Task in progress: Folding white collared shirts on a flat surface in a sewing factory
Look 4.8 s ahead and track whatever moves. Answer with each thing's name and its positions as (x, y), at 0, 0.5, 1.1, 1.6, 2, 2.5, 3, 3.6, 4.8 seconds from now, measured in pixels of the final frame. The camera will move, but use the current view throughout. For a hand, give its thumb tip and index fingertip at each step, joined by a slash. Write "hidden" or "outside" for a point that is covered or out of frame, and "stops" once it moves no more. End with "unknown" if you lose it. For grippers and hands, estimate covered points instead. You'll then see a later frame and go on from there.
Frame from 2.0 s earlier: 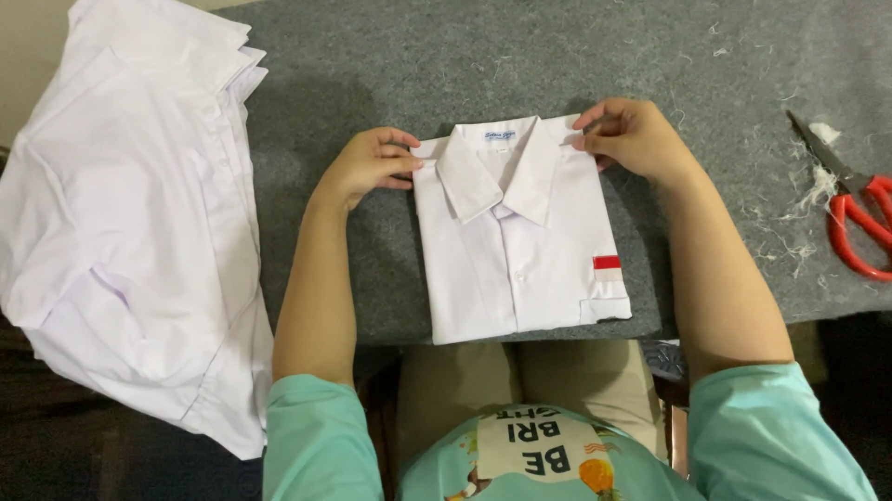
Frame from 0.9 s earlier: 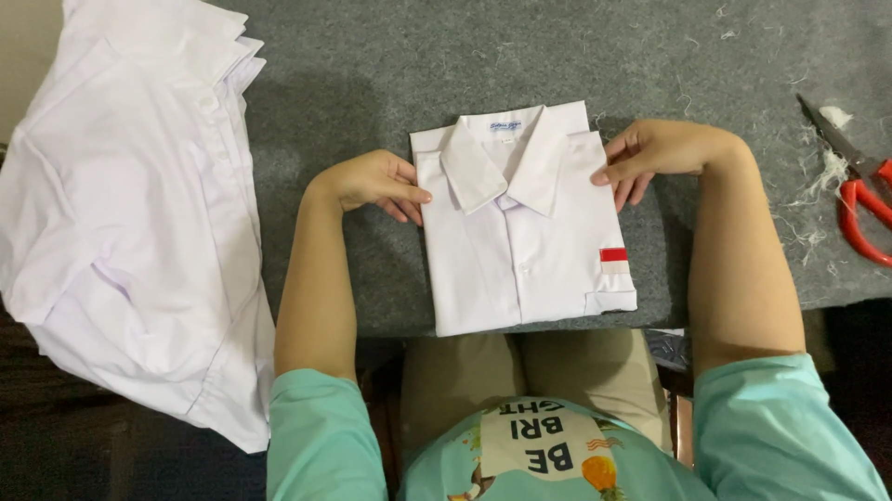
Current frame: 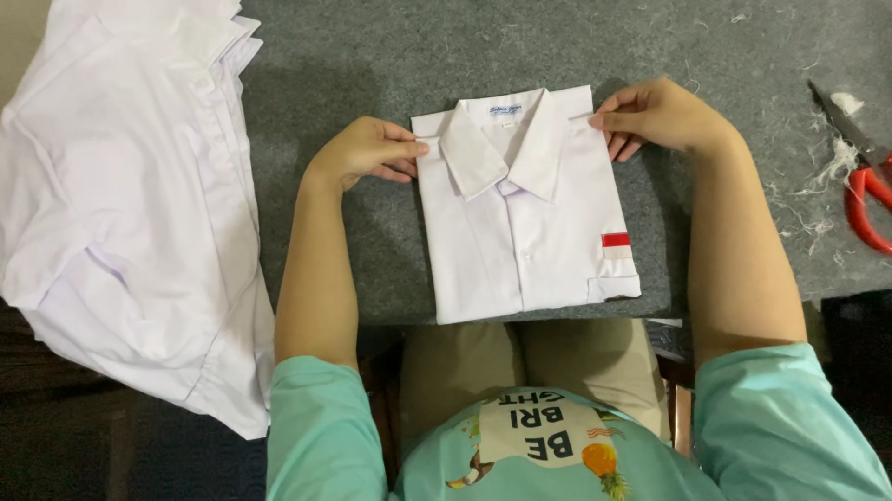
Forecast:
left hand: (428, 150)/(431, 151) (488, 127)/(472, 100) (555, 156)/(525, 108) (556, 157)/(528, 109) (559, 194)/(533, 134) (571, 311)/(558, 258) (561, 332)/(570, 290) (554, 317)/(553, 304) (580, 347)/(574, 278)
right hand: (591, 122)/(594, 135) (609, 102)/(612, 100) (630, 274)/(644, 253) (618, 284)/(639, 262) (671, 271)/(699, 246) (551, 263)/(571, 210) (564, 253)/(555, 229) (603, 224)/(599, 226) (465, 152)/(497, 147)

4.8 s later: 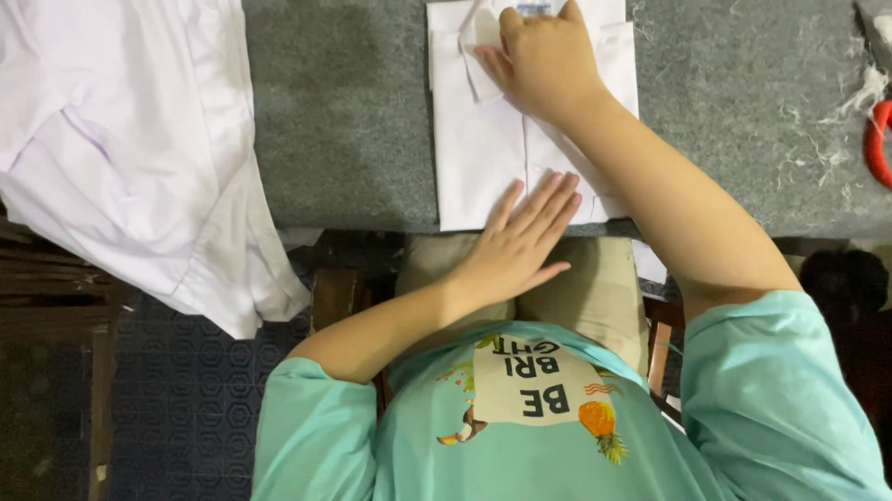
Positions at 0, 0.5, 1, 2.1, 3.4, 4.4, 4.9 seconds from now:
left hand: (575, 266)/(579, 192) (557, 285)/(585, 201) (537, 217)/(548, 205) (512, 183)/(522, 166) (433, 40)/(406, 70) (433, 56)/(427, 27) (430, 42)/(413, 24)
right hand: (479, 49)/(513, 47) (474, 38)/(505, 44) (545, 54)/(550, 83) (548, 150)/(545, 152) (621, 21)/(627, 43) (627, 42)/(618, 47) (624, 30)/(619, 44)

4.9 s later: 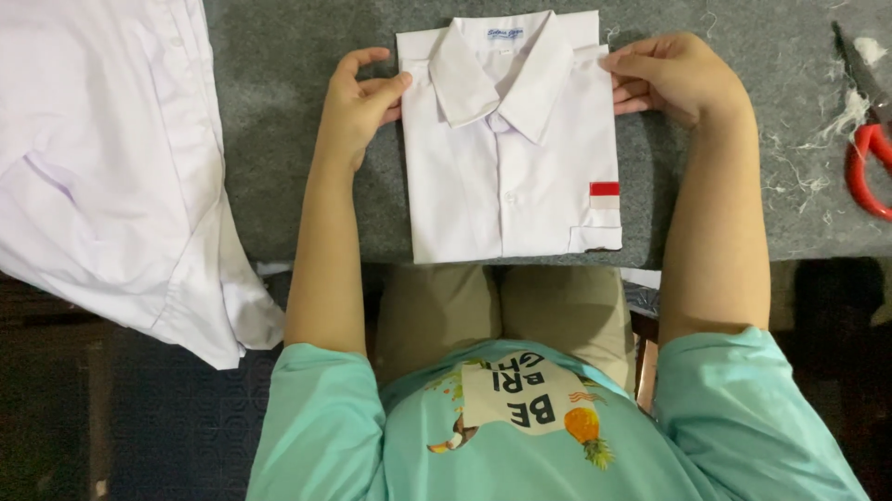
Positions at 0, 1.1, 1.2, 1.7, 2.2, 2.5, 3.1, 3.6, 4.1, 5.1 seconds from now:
left hand: (407, 78)/(390, 58) (405, 73)/(386, 54) (406, 73)/(386, 55) (433, 75)/(415, 57) (490, 132)/(484, 102) (490, 132)/(486, 101) (491, 123)/(486, 100) (477, 104)/(457, 73) (407, 67)/(402, 58) (500, 25)/(505, 26)
right hand: (605, 61)/(601, 73) (607, 49)/(602, 55) (606, 46)/(604, 55) (583, 60)/(575, 68) (511, 120)/(508, 120) (521, 106)/(516, 104) (504, 110)/(499, 101) (519, 92)/(513, 84) (606, 49)/(609, 55) (608, 39)/(606, 48)

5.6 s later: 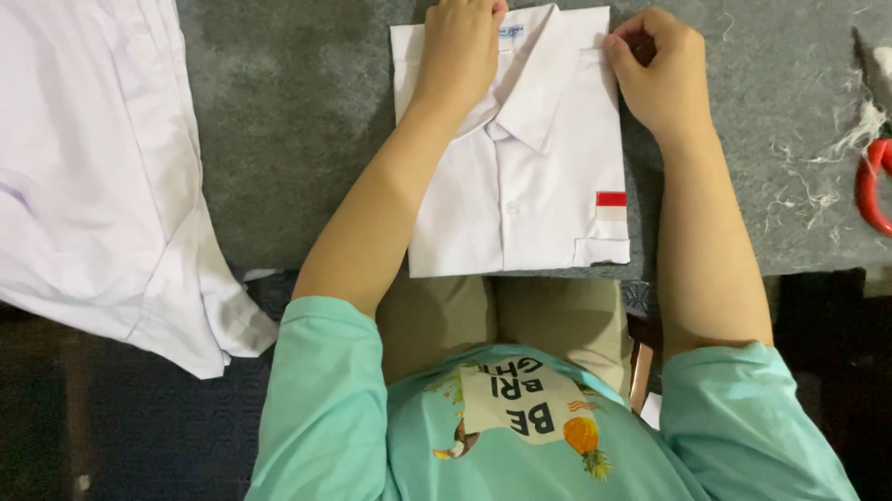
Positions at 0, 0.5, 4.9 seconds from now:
left hand: (497, 10)/(498, 20) (568, 95)/(570, 22) unknown

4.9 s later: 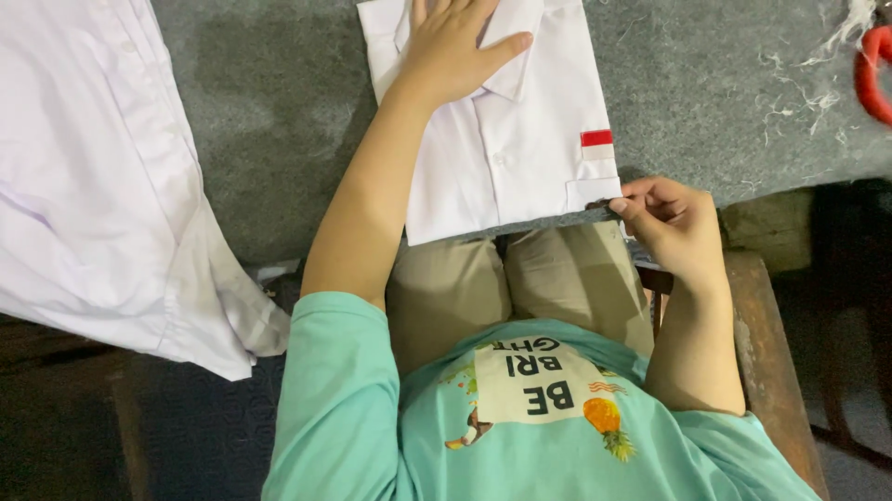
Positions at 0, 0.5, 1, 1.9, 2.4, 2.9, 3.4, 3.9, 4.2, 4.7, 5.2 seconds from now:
folded white shirt with red patch: (495, 111) hidden hidden (500, 93) (530, 51) outside outside outside stops
right hand: (618, 200)/(618, 201) (585, 208)/(600, 168) (446, 290)/(424, 259) (577, 51)/(595, 50) (602, 18)/outside outside outside outside outside outside (127, 66)/outside

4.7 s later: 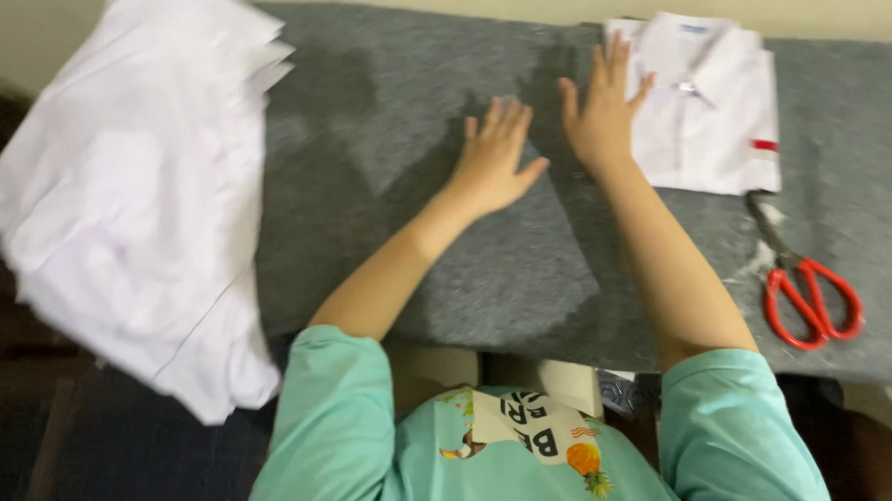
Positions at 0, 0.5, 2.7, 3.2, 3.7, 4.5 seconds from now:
unfolded white collared shirt: (139, 202) (139, 202) (671, 190) (492, 197) (494, 185) (457, 203)
left hand: (545, 161)/(526, 108) (169, 192)/(86, 178) (398, 75)/(397, 59) (254, 138)/(257, 129) (395, 193)/(390, 196) (316, 248)/(317, 231)
right hand: (564, 85)/(595, 50) (222, 200)/(243, 141) unknown

